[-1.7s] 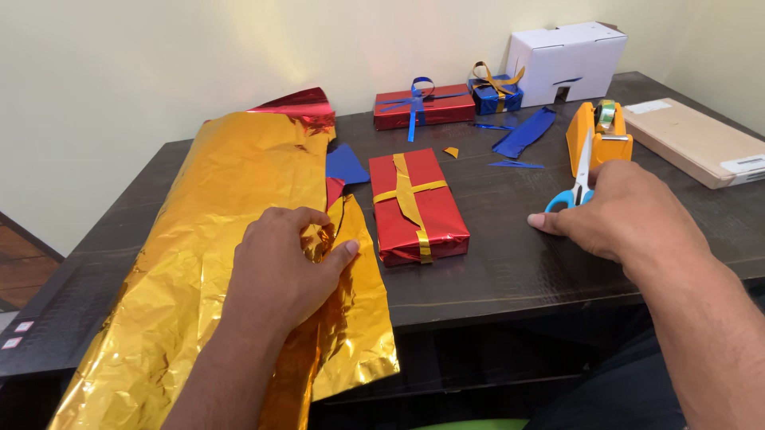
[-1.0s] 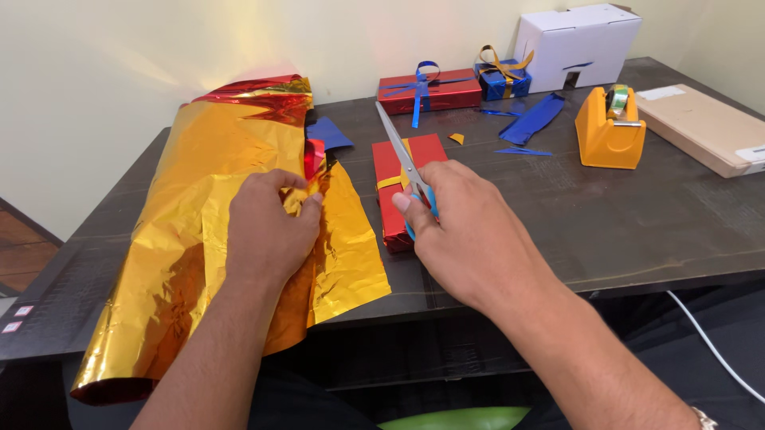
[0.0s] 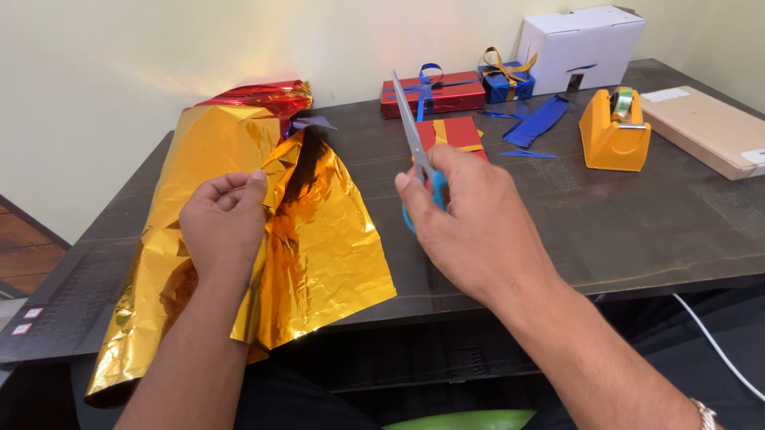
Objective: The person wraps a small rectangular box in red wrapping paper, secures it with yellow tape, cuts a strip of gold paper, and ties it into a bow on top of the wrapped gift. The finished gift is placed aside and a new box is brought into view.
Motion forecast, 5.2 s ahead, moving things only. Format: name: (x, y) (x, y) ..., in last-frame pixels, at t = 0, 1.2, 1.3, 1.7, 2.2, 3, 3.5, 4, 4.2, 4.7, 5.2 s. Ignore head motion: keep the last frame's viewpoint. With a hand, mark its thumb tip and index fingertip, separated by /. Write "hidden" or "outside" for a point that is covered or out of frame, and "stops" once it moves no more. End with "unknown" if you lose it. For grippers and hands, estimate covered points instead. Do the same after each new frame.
blue-handled scissors: (421, 165) (370, 189) (373, 199) (365, 160) (355, 207) (343, 156) (403, 107) (426, 115) (432, 113) (444, 132) (445, 136)
large gold foil sheet: (269, 245) (244, 236) (246, 240) (257, 231) (225, 240) (234, 256) (247, 255) (265, 258) (268, 261) (260, 262) (273, 272)
blue foil sheet: (311, 123) (311, 123) (311, 123) (311, 123) (311, 123) (311, 123) (311, 123) (311, 123) (311, 123) (311, 123) (323, 155)
left hand: (258, 177)/(250, 187) (196, 161)/(236, 153) (189, 161)/(233, 147) (182, 166)/(210, 172) (320, 201)/(287, 189) (167, 169)/(121, 140) (126, 203)/(107, 181) (215, 196)/(183, 180) (238, 212)/(180, 176) (186, 164)/(191, 127) (285, 170)/(315, 139)
right hand: (405, 185)/(427, 195) (333, 226)/(364, 206) (339, 231)/(368, 217) (319, 193)/(353, 175) (321, 233)/(339, 215) (304, 174)/(328, 161) (362, 113)/(369, 110) (402, 83)/(404, 79) (409, 77)/(412, 74) (410, 151)/(425, 145) (408, 151)/(426, 144)

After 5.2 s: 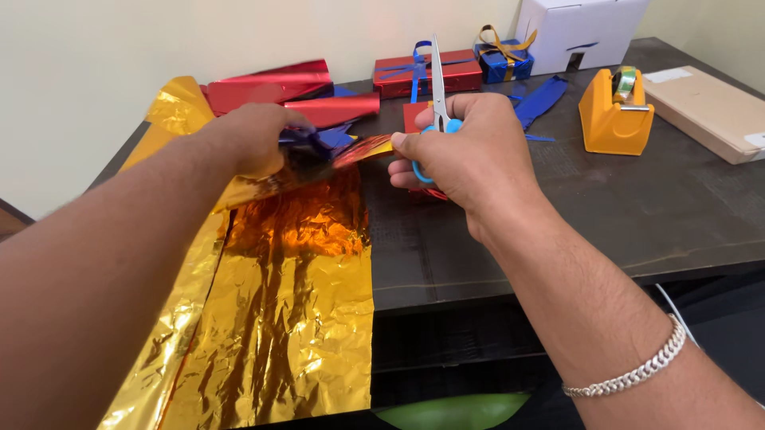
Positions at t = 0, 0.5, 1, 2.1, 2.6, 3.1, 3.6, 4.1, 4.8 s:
blue-handled scissors: (440, 119) (441, 128) (438, 122) (468, 131) (500, 116) (501, 147) (509, 126) (507, 102) (538, 123)
large gold foil sheet: (263, 263) (236, 263) (222, 266) (274, 258) (313, 242) (286, 223) (296, 230) (294, 229) (298, 221)
blue foil sheet: (313, 141) (233, 46) (59, 64) (155, 231) stops
red foil sheet: (281, 93) (281, 93) (281, 93) (212, 88) (311, 102) stops
left hand: (275, 157)/(305, 125) (179, 42)/(152, 35) (53, 88)/(46, 96) (343, 123)/(307, 63) (395, 129)/(368, 71) (400, 146)/(441, 179) (409, 142)/(421, 140) (411, 152)/(425, 160) (444, 124)/(444, 133)
right hand: (402, 136)/(421, 128) (399, 142)/(415, 137) (393, 127)/(403, 129) (451, 92)/(451, 98) (453, 125)/(475, 129) (472, 111)/(466, 121) (488, 100)/(478, 101) (498, 74)/(480, 74) (532, 102)/(527, 103)

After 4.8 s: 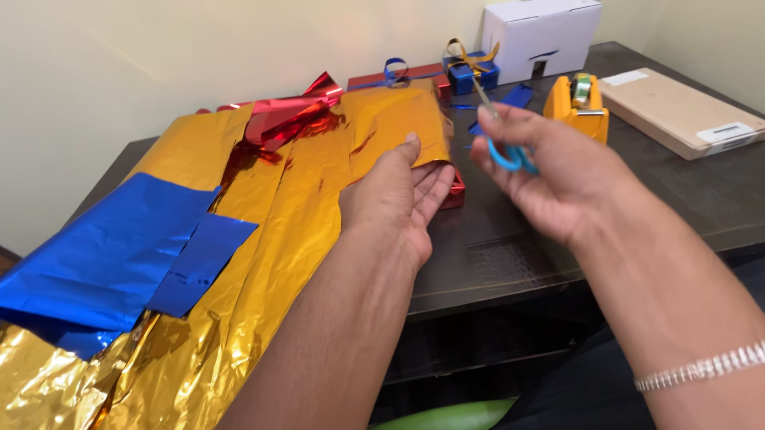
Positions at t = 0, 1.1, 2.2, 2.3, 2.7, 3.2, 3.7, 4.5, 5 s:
blue-handled scissors: (500, 131) (495, 187) (465, 190) (470, 189) (465, 199) (468, 210) (467, 198) stops
left hand: (411, 137)/(413, 144) (418, 141)/(419, 154) (421, 146)/(424, 154) (422, 146)/(427, 155) (423, 148)/(426, 157) (426, 145)/(425, 154) (436, 148)/(427, 160) (440, 147)/(438, 165) (442, 153)/(433, 168)
right hand: (491, 112)/(488, 112) (481, 182)/(454, 196) (451, 222)/(437, 214) (442, 221)/(430, 215) (441, 221)/(429, 216) (466, 195)/(447, 236) (463, 178)/(443, 207) (459, 190)/(446, 224) (457, 186)/(439, 220)

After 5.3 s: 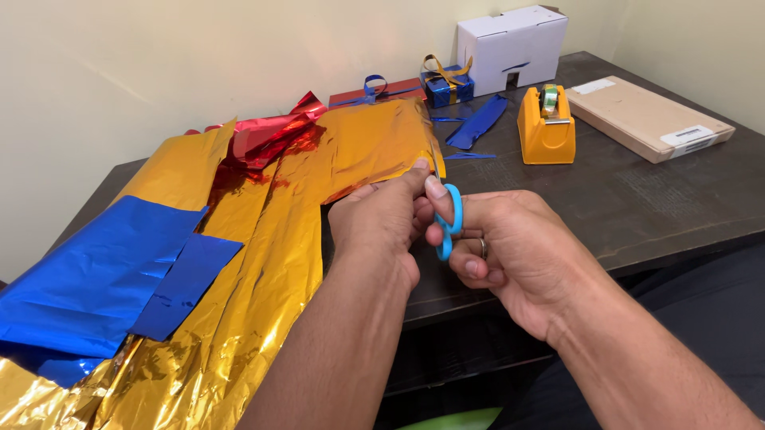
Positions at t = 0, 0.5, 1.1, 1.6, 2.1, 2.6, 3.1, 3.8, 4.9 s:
blue-handled scissors: (446, 201) (448, 194) (447, 188) (448, 185) (450, 178) (448, 173) (449, 165) (444, 161) (448, 154)
right hand: (433, 190)/(425, 223) (431, 183)/(428, 218) (430, 172)/(426, 212) (432, 165)/(438, 206) (434, 163)/(441, 194) (433, 155)/(442, 187) (434, 147)/(445, 180) (428, 144)/(433, 181) (432, 134)/(437, 164)

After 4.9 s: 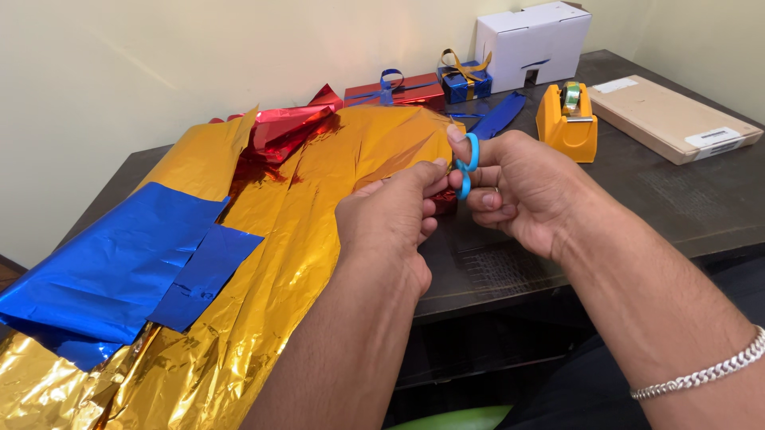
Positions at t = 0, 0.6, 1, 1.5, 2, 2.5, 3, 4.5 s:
blue-handled scissors: (466, 150) (469, 144) (466, 140) (467, 136) (465, 132) (466, 126) (467, 124) (473, 118)
left hand: (439, 164)/(430, 177) (439, 170)/(434, 179) (441, 174)/(435, 182) (444, 176)/(435, 189) (446, 179)/(434, 190) (447, 187)/(438, 198) (450, 192)/(439, 202) (449, 200)/(444, 210)
right hand: (450, 130)/(455, 161) (451, 124)/(463, 156) (448, 121)/(462, 153) (448, 118)/(464, 147) (444, 116)/(458, 144) (444, 111)/(458, 134) (446, 108)/(457, 130) (451, 108)/(463, 127)

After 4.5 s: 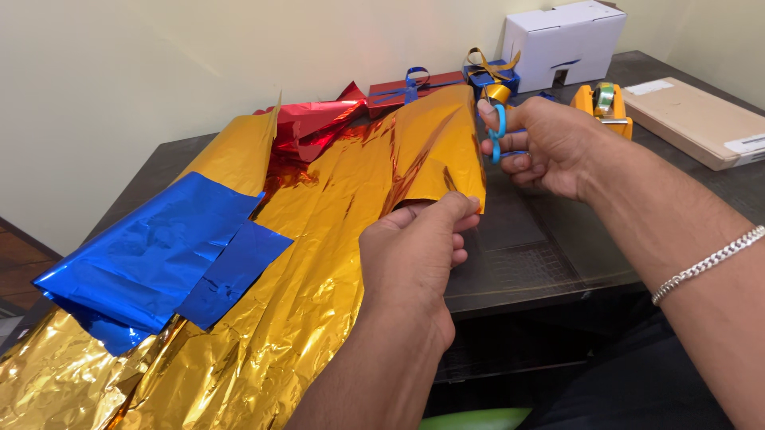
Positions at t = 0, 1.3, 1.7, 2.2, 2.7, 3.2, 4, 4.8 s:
blue-handled scissors: (496, 119) (488, 144) (406, 199) (336, 216) (304, 187) (275, 189) (268, 223) (278, 207)
large gold foil sheet: (308, 239) (308, 239) (271, 240) (261, 275) (226, 297) (205, 292) (207, 284) (238, 259)
long gold foil strip: (497, 93) (497, 93) (497, 93) (497, 93) (497, 93) (497, 93) (497, 93) (517, 137)
left hand: (472, 202)/(466, 211) (293, 110)/(296, 119) (219, 142)/(229, 150) (220, 153)/(229, 163) (309, 257)/(289, 231) (290, 223)/(256, 206) (276, 183)/(259, 186) (466, 200)/(399, 160)
right hand: (474, 108)/(485, 128) (472, 127)/(469, 163) (389, 206)/(412, 227) (329, 226)/(340, 246) (302, 192)/(313, 207) (286, 196)/(302, 193) (285, 192)/(299, 187) (533, 174)/(562, 165)

